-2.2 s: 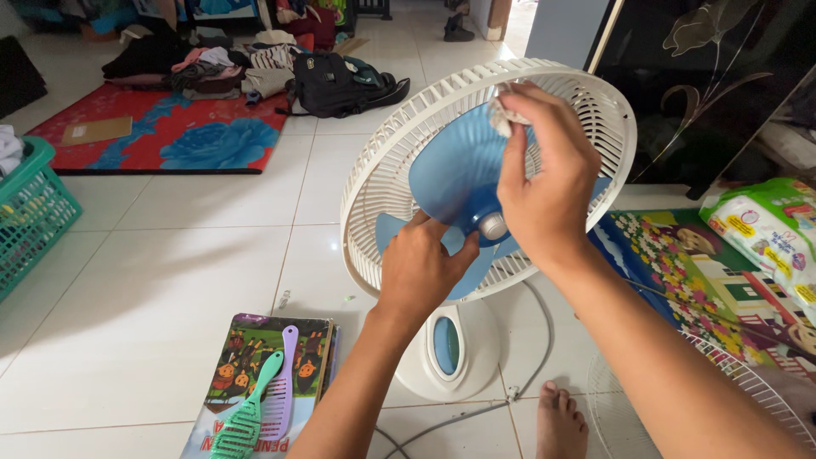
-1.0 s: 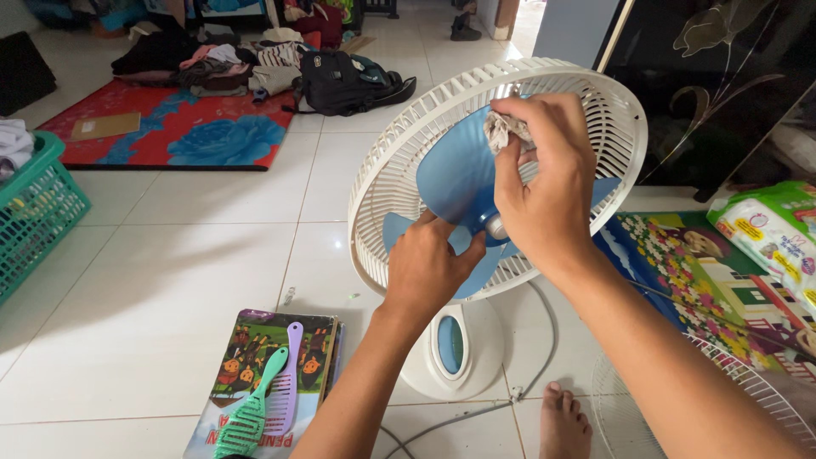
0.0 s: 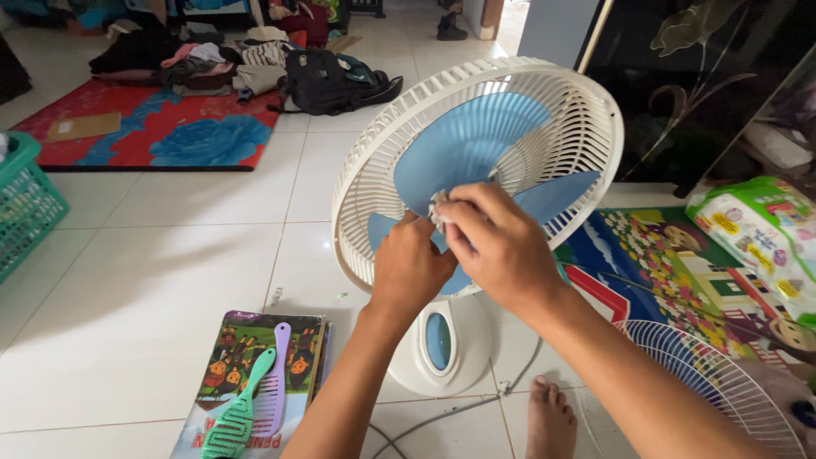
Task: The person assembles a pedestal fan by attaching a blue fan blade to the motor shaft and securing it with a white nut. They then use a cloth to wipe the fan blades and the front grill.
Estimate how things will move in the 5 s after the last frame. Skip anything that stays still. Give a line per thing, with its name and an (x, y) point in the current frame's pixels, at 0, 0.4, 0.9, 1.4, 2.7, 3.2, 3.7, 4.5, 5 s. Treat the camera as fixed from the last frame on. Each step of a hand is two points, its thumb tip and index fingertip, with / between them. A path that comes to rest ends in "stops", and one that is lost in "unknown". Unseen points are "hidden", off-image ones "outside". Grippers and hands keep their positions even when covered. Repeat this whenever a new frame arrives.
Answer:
crumpled white cloth: (440, 209) (462, 193) (469, 193) (456, 203) (478, 184) (589, 155) (547, 165) (519, 181) (503, 197)
left hand: (454, 240)/(437, 237) (464, 238)/(444, 230) (465, 238)/(452, 221) (462, 236)/(448, 223) (463, 244)/(447, 224) (502, 281)/(492, 267) (488, 231)/(483, 186) (491, 225)/(478, 184) (478, 224)/(478, 186)
right hand: (452, 222)/(442, 208) (469, 208)/(463, 189) (476, 201)/(472, 187) (463, 217)/(459, 206) (483, 194)/(483, 184) (581, 154)/(596, 149) (537, 175)/(549, 152) (513, 181)/(525, 170) (496, 196)/(501, 184)

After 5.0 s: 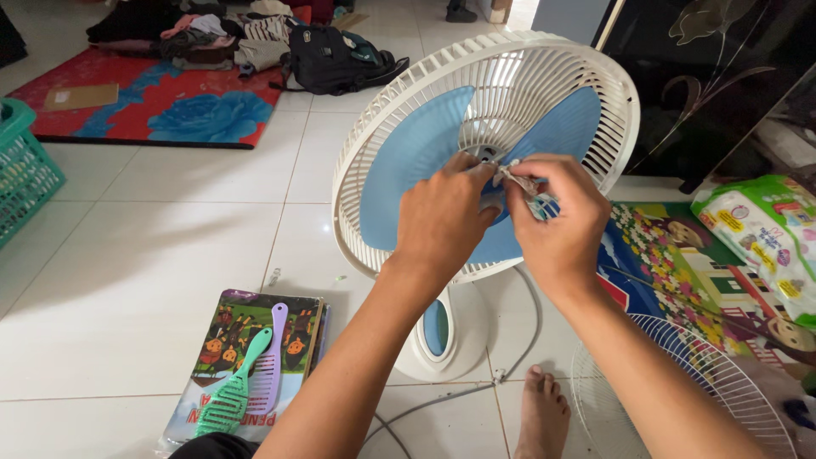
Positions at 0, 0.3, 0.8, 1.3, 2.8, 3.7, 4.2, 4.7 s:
crumpled white cloth: (520, 182) (524, 187) (537, 188) (526, 191) (495, 174) (476, 184) (471, 119) (521, 124)
left hand: (491, 210)/(492, 170) (493, 211)/(491, 171) (496, 213)/(490, 173) (497, 216)/(483, 176) (488, 220)/(452, 172) (480, 224)/(457, 176) (491, 219)/(459, 168) (487, 223)/(454, 169)
right hand: (512, 181)/(520, 168) (516, 184)/(519, 168) (523, 184)/(528, 165) (516, 189)/(521, 172) (497, 181)/(498, 158) (478, 194)/(477, 178) (480, 128)/(478, 107) (503, 133)/(514, 111)

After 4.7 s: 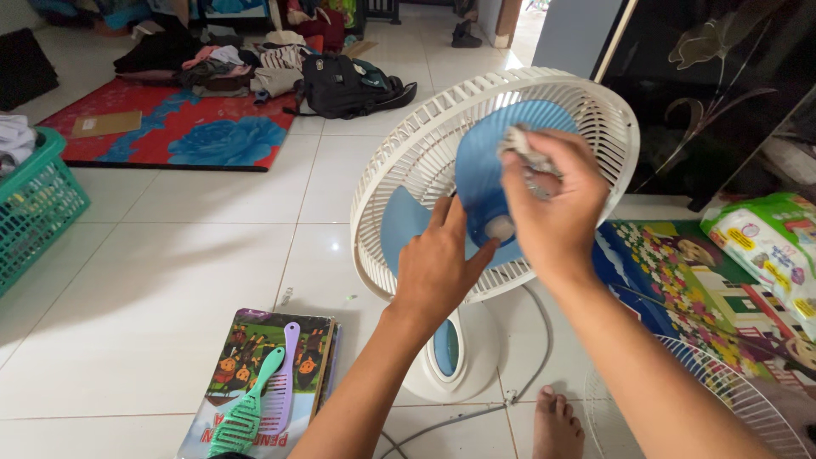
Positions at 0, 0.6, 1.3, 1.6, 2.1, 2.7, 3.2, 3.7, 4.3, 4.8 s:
crumpled white cloth: (524, 149) (554, 130) (535, 128) (580, 140) (538, 169) (520, 185) (483, 209) (579, 180) (502, 183) (490, 199)
left hand: (495, 243)/(462, 192) (487, 244)/(463, 197) (486, 246)/(463, 197) (487, 244)/(461, 195) (487, 245)/(459, 190) (486, 247)/(459, 194) (486, 251)/(459, 192) (491, 268)/(447, 214) (480, 250)/(450, 224) (483, 239)/(457, 201)
right hand: (507, 158)/(517, 137) (542, 128)/(552, 116) (531, 133)/(537, 117) (570, 138)/(578, 130) (516, 166)/(529, 156) (509, 187)/(517, 176) (482, 220)/(483, 207) (583, 177)/(596, 165) (507, 199)/(506, 181) (490, 217)/(490, 203)

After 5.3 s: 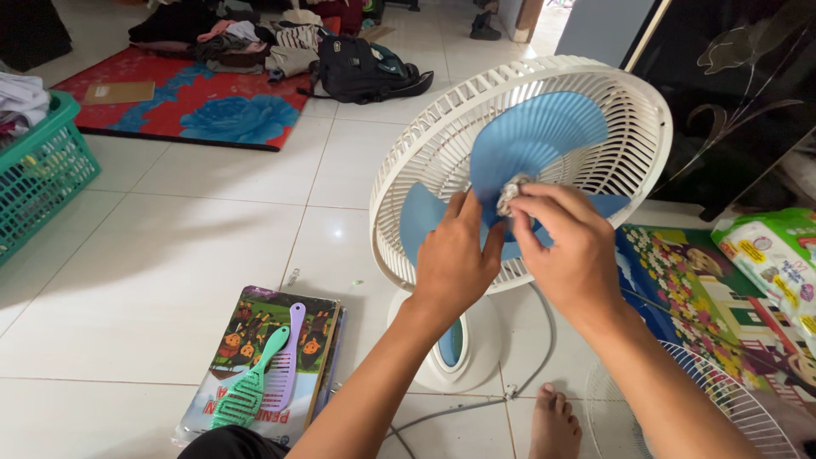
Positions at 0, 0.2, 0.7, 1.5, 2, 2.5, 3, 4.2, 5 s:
crumpled white cloth: (513, 195) (537, 195) (527, 198) (519, 200) (529, 201) (524, 199) (542, 187) (581, 224) (601, 216)
left hand: (500, 229)/(482, 189) (500, 224)/(485, 192) (497, 224)/(482, 164) (401, 199)/(370, 151) (364, 216)/(373, 184) (436, 267)/(434, 254) (454, 244)/(452, 241) (501, 236)/(482, 184) (495, 244)/(487, 193)
right hand: (521, 212)/(519, 198) (535, 200)/(539, 178) (535, 206)/(530, 189) (522, 209)/(520, 188) (532, 205)/(533, 186) (523, 203)/(524, 185) (543, 189)/(543, 174) (576, 232)/(585, 216) (594, 223)/(630, 192)

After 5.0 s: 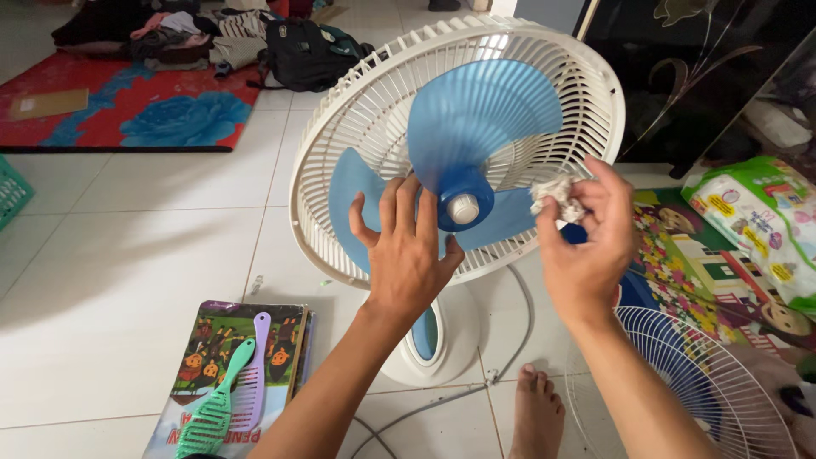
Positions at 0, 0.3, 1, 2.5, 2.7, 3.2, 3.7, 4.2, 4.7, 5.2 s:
crumpled white cloth: (556, 199) (523, 209) (548, 202) (509, 225) (497, 230) (522, 223) (550, 215) (488, 250) (509, 232) (483, 249)
left hand: (448, 239)/(431, 183) (451, 242)/(423, 198) (444, 248)/(426, 200) (452, 245)/(422, 197) (454, 245)/(423, 196) (456, 253)/(425, 194) (456, 246)/(424, 199) (454, 251)/(424, 203) (456, 247)/(424, 199) (466, 246)/(426, 192)
right hand: (550, 207)/(584, 168) (518, 226)/(524, 205) (541, 204)/(559, 192) (498, 233)/(510, 217) (484, 242)/(497, 221) (514, 276)/(502, 263) (546, 212)/(557, 202) (487, 240)/(496, 227) (499, 233)/(509, 216) (477, 252)/(485, 241)

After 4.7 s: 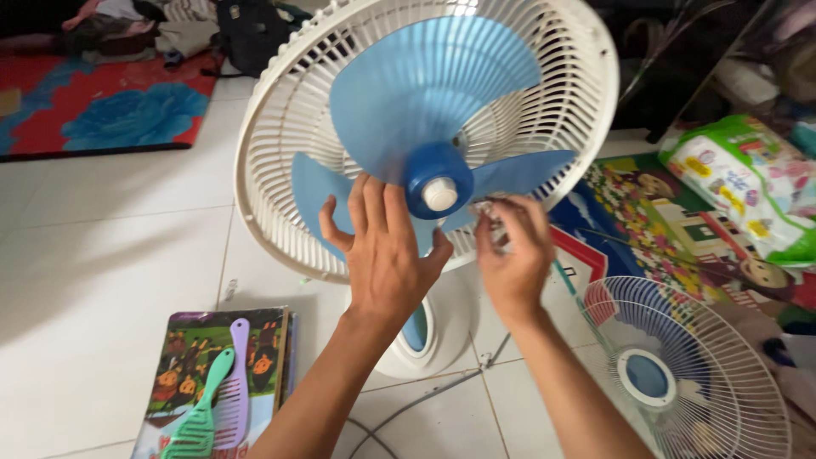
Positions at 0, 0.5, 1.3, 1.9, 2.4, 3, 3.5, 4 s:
crumpled white cloth: (491, 214) (465, 234) (441, 277) (393, 289) (370, 293) (356, 289) (362, 291) (375, 294)
left hand: (437, 235)/(396, 186) (447, 233)/(398, 179) (371, 294)/(376, 287) (364, 287)/(383, 280) (350, 277)/(373, 288) (356, 284)/(367, 301) (357, 283)/(373, 292) (304, 268)/(326, 283)
right hand: (481, 216)/(490, 197) (460, 238)/(466, 226) (445, 284)/(443, 269) (403, 293)/(398, 277) (381, 300)/(375, 281) (367, 300)/(363, 283) (372, 305)/(368, 284) (378, 303)/(377, 286)

